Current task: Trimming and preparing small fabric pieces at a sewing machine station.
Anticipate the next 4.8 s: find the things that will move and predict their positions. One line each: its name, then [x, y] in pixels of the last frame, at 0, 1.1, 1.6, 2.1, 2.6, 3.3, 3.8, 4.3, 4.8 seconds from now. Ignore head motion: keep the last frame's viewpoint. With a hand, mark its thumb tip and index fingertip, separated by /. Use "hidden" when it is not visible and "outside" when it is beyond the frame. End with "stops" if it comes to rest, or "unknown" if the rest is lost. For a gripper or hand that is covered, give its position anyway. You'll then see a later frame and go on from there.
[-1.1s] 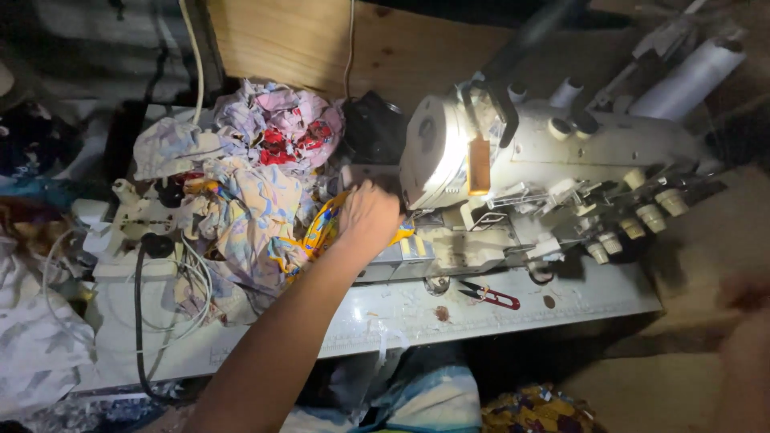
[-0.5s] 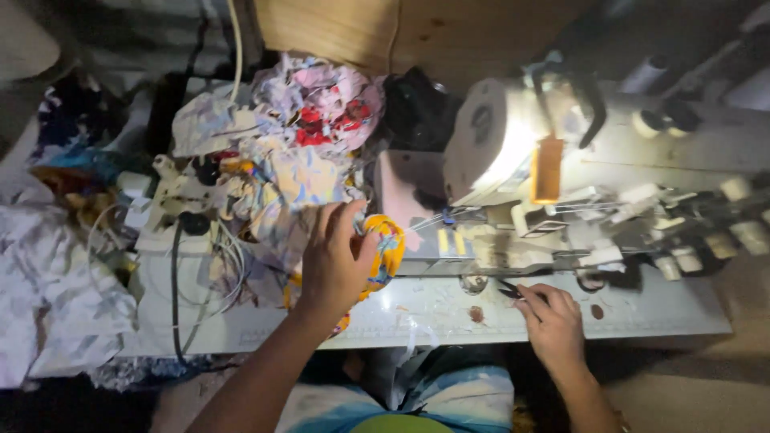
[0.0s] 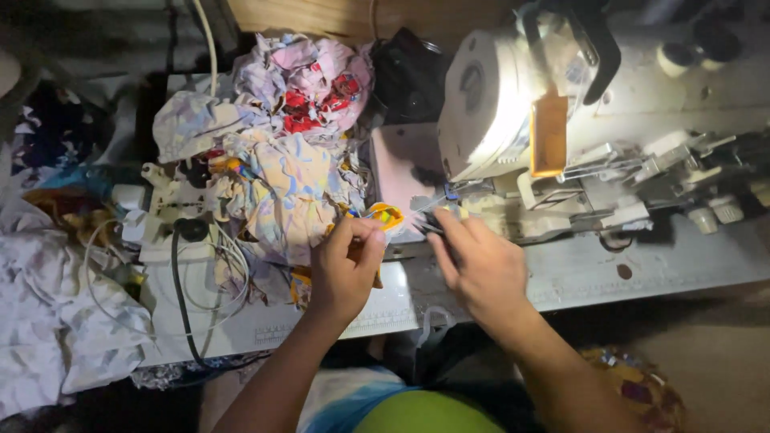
orange patterned fabric piece: [383, 221] [403, 273] [411, 285] [350, 293] [390, 262] [404, 272] [419, 281] [423, 271] [417, 284]
red-handled thread snips: [433, 226] [466, 266] [461, 281] [440, 274] [437, 280] [455, 319] [484, 291] [439, 292] [480, 286]
left hand: [377, 230]/[369, 247] [419, 283]/[417, 253] [402, 239]/[402, 250] [414, 269]/[410, 268] [418, 285]/[413, 276] [398, 292]/[401, 297] [376, 262]/[401, 274] [406, 293]/[417, 295] [356, 291]/[383, 291]
right hand: [434, 236]/[439, 213] [423, 253]/[433, 257] [441, 277]/[456, 257] [430, 275]/[443, 261] [436, 283]/[445, 271] [428, 318]/[448, 300] [455, 285]/[464, 263] [436, 298]/[450, 280] [452, 280]/[451, 282]

